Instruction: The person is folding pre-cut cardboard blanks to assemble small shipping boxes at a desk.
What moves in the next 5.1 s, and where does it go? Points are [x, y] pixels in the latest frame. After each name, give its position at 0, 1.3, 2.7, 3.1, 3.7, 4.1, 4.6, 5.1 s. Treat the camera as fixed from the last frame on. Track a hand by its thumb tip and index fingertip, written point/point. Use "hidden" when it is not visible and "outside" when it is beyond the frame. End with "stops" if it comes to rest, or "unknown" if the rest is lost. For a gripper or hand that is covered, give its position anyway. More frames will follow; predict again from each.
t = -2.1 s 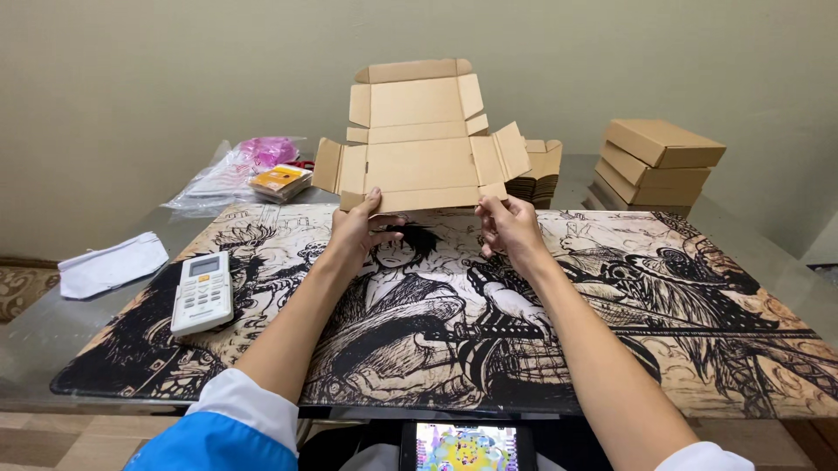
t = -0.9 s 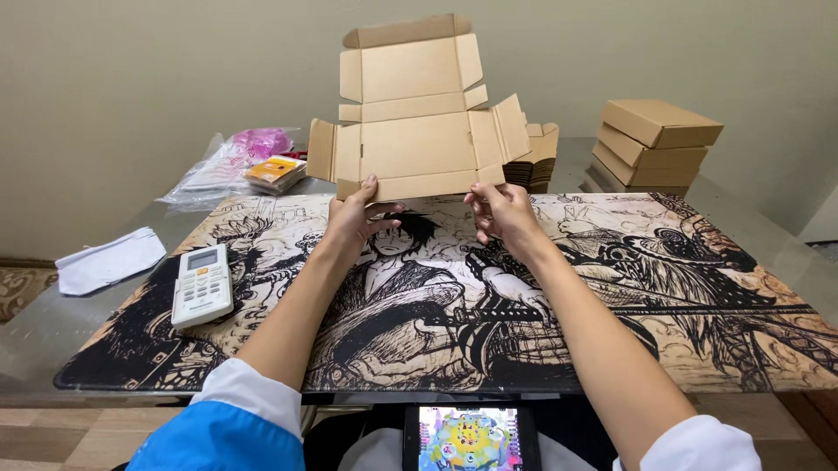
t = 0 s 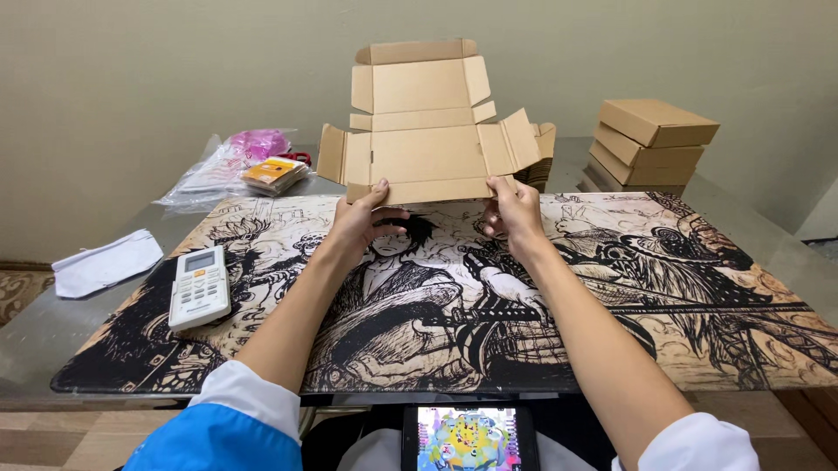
flat brown cardboard box blank: [423, 126] [428, 127] [435, 114] [437, 110] [435, 107] [436, 108] [413, 122] [414, 118]
left hand: [387, 180]/[387, 187] [392, 184]/[389, 192] [414, 189]/[403, 197] [415, 190]/[405, 197] [395, 187]/[385, 184] [394, 189]/[383, 190] [381, 194]/[370, 193] [386, 196]/[370, 193]
right hand: [488, 178]/[487, 192] [479, 176]/[488, 181] [465, 181]/[472, 185] [461, 184]/[469, 186] [478, 177]/[488, 178] [475, 176]/[488, 175] [470, 179]/[484, 178] [465, 180]/[473, 182]

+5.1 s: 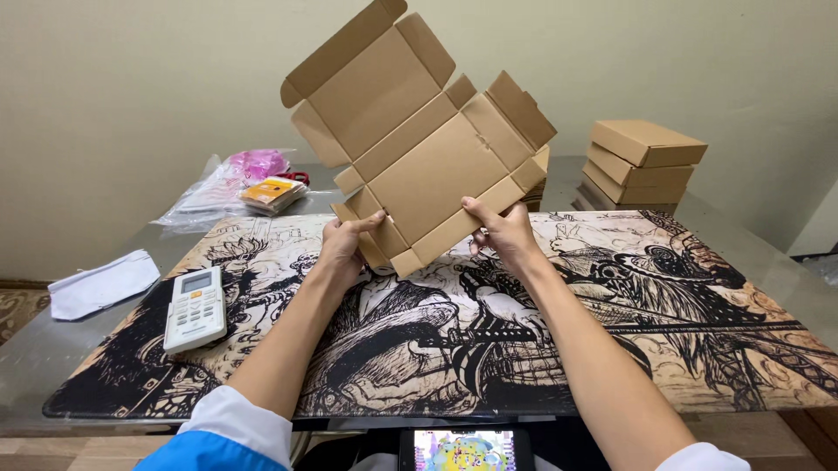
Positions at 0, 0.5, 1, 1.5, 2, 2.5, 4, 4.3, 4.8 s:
flat brown cardboard box blank: [410, 141] [411, 143] [411, 142] [413, 140] [414, 137] [412, 147] [390, 152] [388, 155] [383, 151]
left hand: [382, 216]/[367, 213] [387, 214]/[370, 211] [387, 213]/[370, 210] [389, 211]/[373, 208] [394, 212]/[375, 211] [379, 197]/[388, 205] [377, 205]/[368, 210] [373, 203]/[364, 207] [369, 202]/[360, 206]
right hand: [460, 202]/[468, 203] [450, 211]/[457, 207] [442, 224]/[448, 221] [433, 233]/[438, 230] [429, 232]/[438, 233] [448, 217]/[454, 226] [432, 235]/[438, 242] stops

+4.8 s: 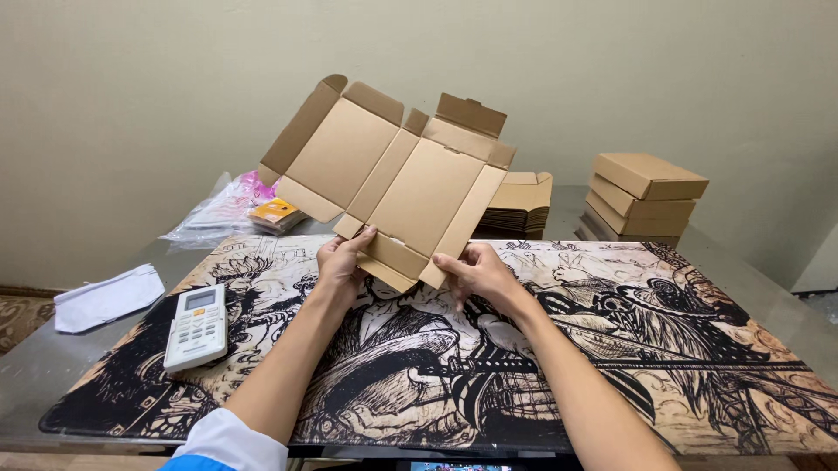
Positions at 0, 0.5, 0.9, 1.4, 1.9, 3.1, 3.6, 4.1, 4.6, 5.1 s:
flat brown cardboard box blank: [392, 179] [394, 181] [393, 183] [391, 188] [388, 201] [402, 198] [404, 196] [407, 194] [407, 197] [409, 202]
left hand: [375, 227]/[366, 230] [375, 229]/[366, 231] [378, 227]/[368, 226] [394, 240]/[382, 245] [426, 252]/[393, 259] [393, 242]/[375, 244] [386, 238]/[378, 241] [378, 233]/[363, 239] [362, 229]/[350, 237] [339, 223]/[332, 237]
right hand: [435, 263]/[437, 271] [434, 267]/[444, 277] [431, 262]/[438, 269] [450, 250]/[455, 251] [444, 264]/[449, 258] [461, 254]/[467, 248] stops

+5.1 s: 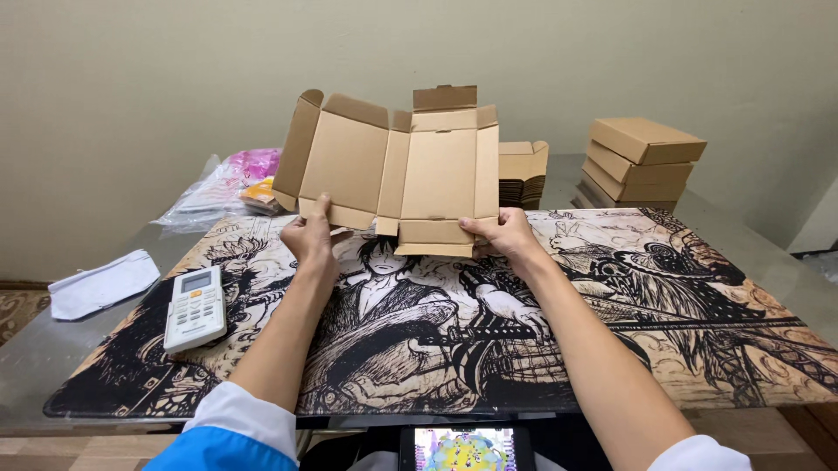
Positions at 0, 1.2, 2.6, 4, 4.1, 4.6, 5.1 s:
flat brown cardboard box blank: [401, 174] [414, 231] [459, 308] [482, 324] [481, 326] [477, 318] [455, 292]
left hand: [331, 198]/[324, 214] [314, 196]/[318, 204] [388, 228]/[379, 236] [415, 235]/[411, 238] [416, 233]/[412, 238] [413, 230]/[408, 235] [386, 217]/[380, 221]
right hand: [459, 224]/[466, 217] [510, 192]/[533, 186] [498, 230]/[501, 208] [472, 228]/[462, 214] [476, 225]/[466, 212] [476, 218]/[468, 203] [479, 220]/[492, 196]

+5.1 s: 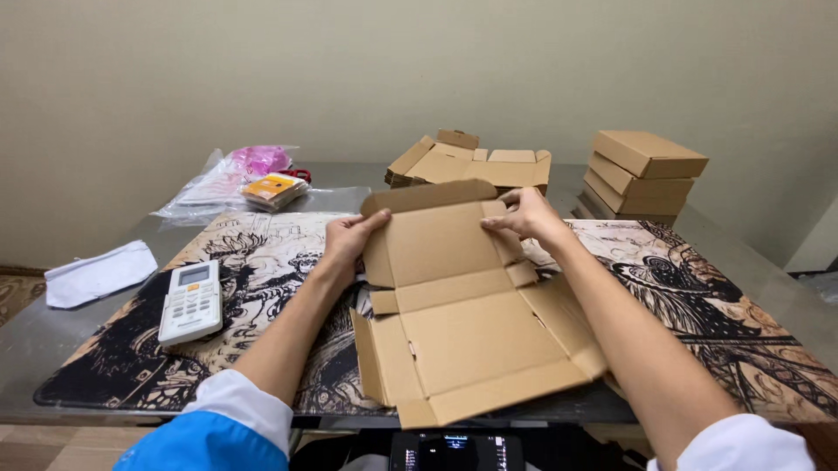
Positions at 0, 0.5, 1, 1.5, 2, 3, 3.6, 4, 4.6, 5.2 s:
flat brown cardboard box blank: [456, 296] [450, 292] [437, 295] [447, 293] [448, 279] [442, 258] [446, 255] [442, 261] [447, 255] [455, 241]
left hand: [390, 217]/[383, 221] [388, 209]/[382, 214] [387, 206]/[379, 206] [397, 215]/[389, 208] [398, 218]/[388, 212] [391, 219]/[383, 214] [405, 234]/[395, 230] [417, 244]/[403, 235] [412, 248]/[398, 238] [406, 245]/[397, 236]
right hand: [482, 224]/[496, 201] [484, 207]/[491, 211] [484, 210]/[489, 207] [499, 203]/[502, 194] [492, 203]/[500, 200] [486, 218]/[493, 215] [483, 228]/[495, 218] [474, 236]/[487, 221] [479, 229]/[494, 209] [503, 222]/[510, 203]

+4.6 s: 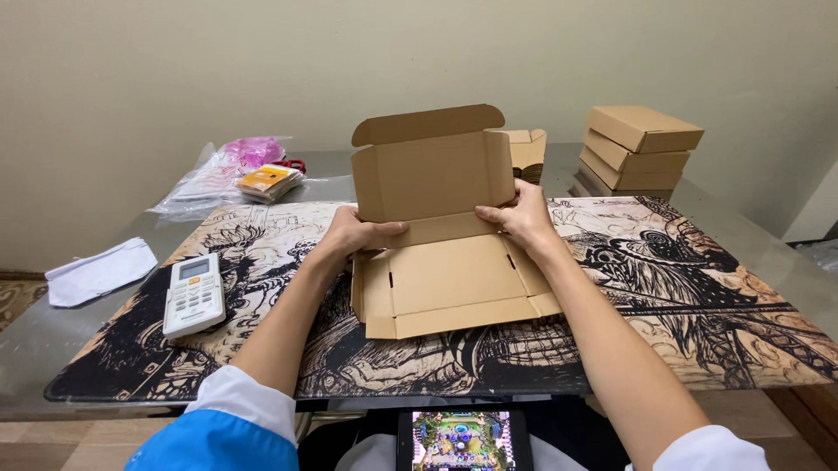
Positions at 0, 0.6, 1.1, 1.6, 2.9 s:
flat brown cardboard box blank: [443, 235] [451, 221] [447, 205] [440, 194] [449, 147]
left hand: [408, 229]/[394, 221] [402, 227]/[392, 219] [393, 215]/[385, 208] [381, 212]/[370, 202] [372, 200]/[367, 205]
right hand: [473, 209]/[488, 188] [497, 201]/[504, 181] [497, 204]/[518, 181] [512, 201]/[534, 183] [516, 181]/[528, 192]

